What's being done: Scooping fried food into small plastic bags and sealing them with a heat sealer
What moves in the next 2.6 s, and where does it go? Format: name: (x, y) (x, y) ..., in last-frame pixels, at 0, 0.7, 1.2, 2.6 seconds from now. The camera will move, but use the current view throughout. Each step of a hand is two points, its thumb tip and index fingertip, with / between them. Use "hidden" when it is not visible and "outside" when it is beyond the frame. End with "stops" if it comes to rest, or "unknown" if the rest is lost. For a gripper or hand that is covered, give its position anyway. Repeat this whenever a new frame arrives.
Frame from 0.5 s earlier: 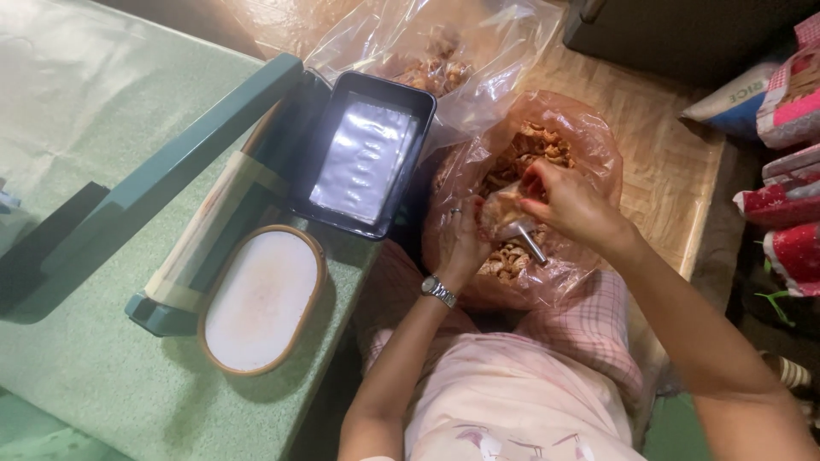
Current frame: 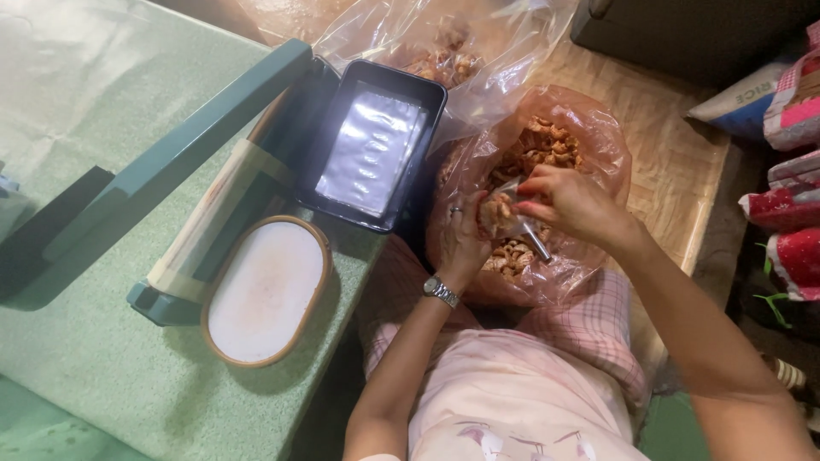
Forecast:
small clear plastic bag of fried food: (500, 213) (503, 233) (511, 226) (487, 217)
left hand: (496, 238)/(485, 197) (500, 238)/(511, 214) (523, 264)/(512, 197) (479, 265)/(460, 202)
right hand: (524, 210)/(523, 206) (536, 216)/(531, 211) (528, 211)/(530, 214) (535, 188)/(517, 182)

